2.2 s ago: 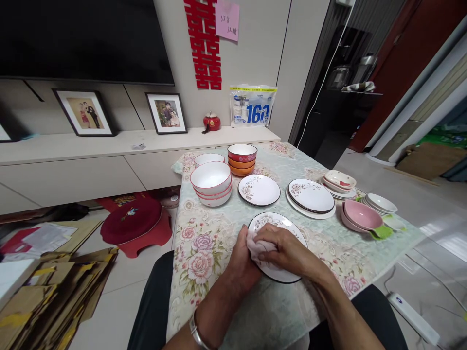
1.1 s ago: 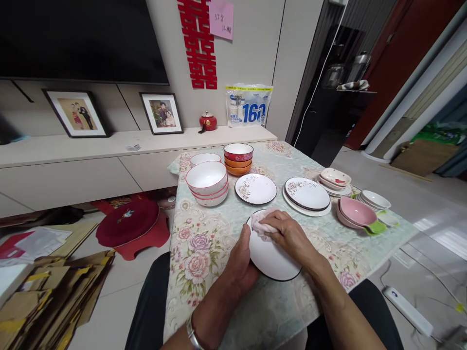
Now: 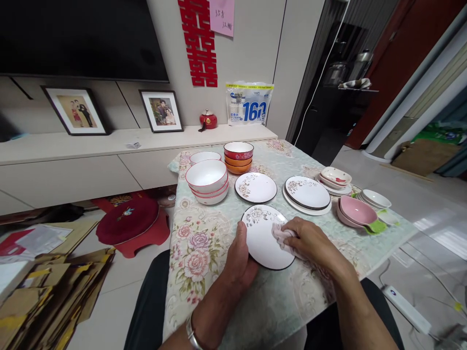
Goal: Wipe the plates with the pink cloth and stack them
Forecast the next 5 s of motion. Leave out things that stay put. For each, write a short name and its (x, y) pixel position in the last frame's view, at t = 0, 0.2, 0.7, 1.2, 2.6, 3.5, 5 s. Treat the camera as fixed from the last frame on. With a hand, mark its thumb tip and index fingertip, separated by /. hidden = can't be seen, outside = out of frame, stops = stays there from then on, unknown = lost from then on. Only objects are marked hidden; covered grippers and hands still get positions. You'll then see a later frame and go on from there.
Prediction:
pink cloth: (284, 235) (271, 225) (284, 228) (256, 229) (271, 230) (267, 236) (294, 230)
right hand: (287, 238)/(281, 237) (274, 228)/(270, 228) (288, 229)/(283, 226) (255, 241)/(247, 240) (279, 234)/(267, 229) (271, 243)/(259, 239) (293, 226)/(299, 237)

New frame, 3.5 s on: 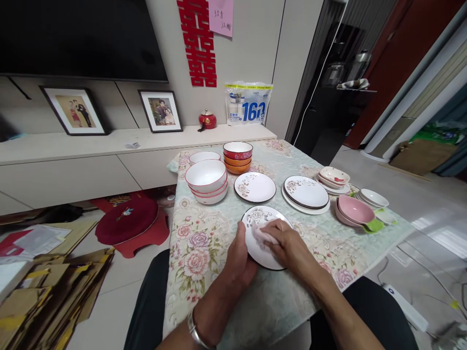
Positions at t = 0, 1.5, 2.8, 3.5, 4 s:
white floral plate with dark rim: (269, 238) (268, 237) (267, 237) (275, 254) (274, 248)
pink cloth: (266, 235) (293, 229) (297, 238) (289, 229) (296, 231)
left hand: (245, 221)/(262, 218) (244, 221)/(256, 220) (249, 225)/(255, 220) (255, 228)/(267, 229) (252, 225)/(266, 224)
right hand: (270, 242)/(258, 238) (292, 225)/(297, 236) (286, 226)/(288, 235) (279, 222)/(281, 227) (286, 223)/(282, 223)

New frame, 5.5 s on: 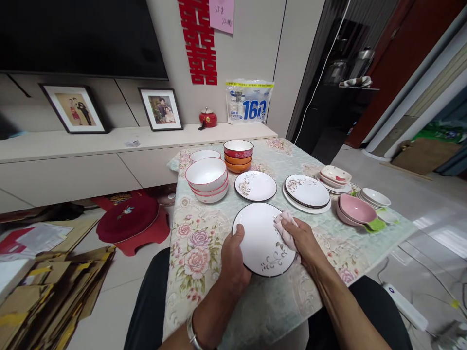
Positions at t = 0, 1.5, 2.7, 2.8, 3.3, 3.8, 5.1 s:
pink cloth: (286, 229) (288, 227) (253, 238) (260, 243) (254, 242) (251, 239) (268, 229)
left hand: (245, 223)/(250, 221) (251, 225)/(255, 222) (241, 219)/(262, 222) stops
right hand: (279, 220)/(279, 226) (283, 219)/(281, 219) (254, 246)/(246, 246) (261, 246)/(253, 248) (253, 246)/(246, 248) (250, 243)/(244, 244) (268, 232)/(263, 232)

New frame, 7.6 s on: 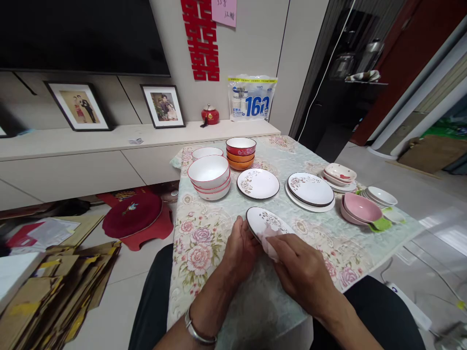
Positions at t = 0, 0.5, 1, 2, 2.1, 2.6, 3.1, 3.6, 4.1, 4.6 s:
white floral plate with dark rim: (271, 231) (292, 229) (278, 241) (273, 248) (273, 249) (274, 243) stops
pink cloth: (271, 241) (328, 219) (316, 215) (251, 226) (252, 232) (289, 211) (258, 214) (260, 240) (250, 226) (285, 224)
left hand: (245, 215)/(263, 213) (255, 217)/(267, 216) (264, 228)/(264, 223) (257, 227)/(259, 225) (250, 219)/(260, 223) (254, 227)/(247, 232) (253, 221)/(252, 223) unknown
right hand: (280, 253)/(263, 243) (314, 219)/(311, 203) (309, 215)/(308, 210) (255, 225)/(251, 230) (255, 231)/(251, 235) (288, 192)/(285, 189) (259, 213)/(257, 218) (258, 265)/(249, 262) (250, 225)/(247, 229) (287, 223)/(282, 219)

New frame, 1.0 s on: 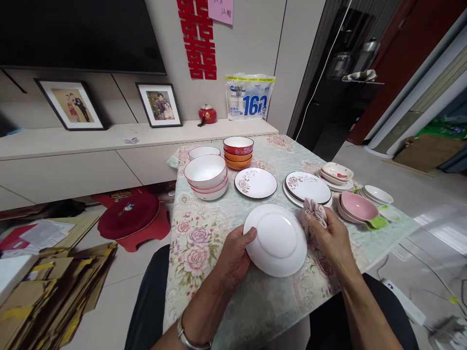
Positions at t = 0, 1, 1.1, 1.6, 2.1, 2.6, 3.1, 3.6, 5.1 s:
white floral plate with dark rim: (275, 240) (270, 247) (270, 248) (271, 242) stops
pink cloth: (313, 214) (248, 225) (249, 232) (286, 210) (256, 214) (257, 240) (247, 226) (283, 223) (276, 222)
left hand: (261, 227)/(261, 223) (254, 226)/(256, 225) (248, 219)/(257, 223) (251, 227)/(244, 232) (250, 221)/(250, 223) unknown
right hand: (306, 214)/(306, 209) (253, 225)/(249, 230) (253, 230)/(249, 235) (285, 191)/(282, 188) (256, 212)/(254, 218) (256, 265)/(246, 262) (248, 224)/(245, 229) (284, 222)/(279, 218) (278, 225)/(274, 224)

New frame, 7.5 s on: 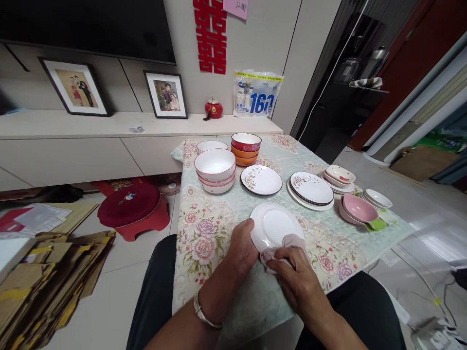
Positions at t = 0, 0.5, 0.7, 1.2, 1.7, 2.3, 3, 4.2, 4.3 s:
pink cloth: (280, 250) (297, 239) (294, 223) (270, 233) (268, 210) (265, 206) (264, 205) (282, 227) (285, 228)
left hand: (259, 219)/(257, 222) (258, 221)/(257, 222) (258, 221)/(257, 223) (260, 222)/(257, 223) (259, 221)/(258, 222) (258, 221)/(257, 222) (255, 213)/(260, 215) (248, 211)/(266, 212) (249, 211)/(266, 211)
right hand: (279, 266)/(267, 263) (300, 243)/(294, 240) (295, 224)/(290, 222) (273, 239)/(266, 238) (269, 216)/(266, 215) (266, 207)/(264, 209) (264, 207)/(263, 211) (265, 251)/(251, 242) (267, 252)/(253, 241)

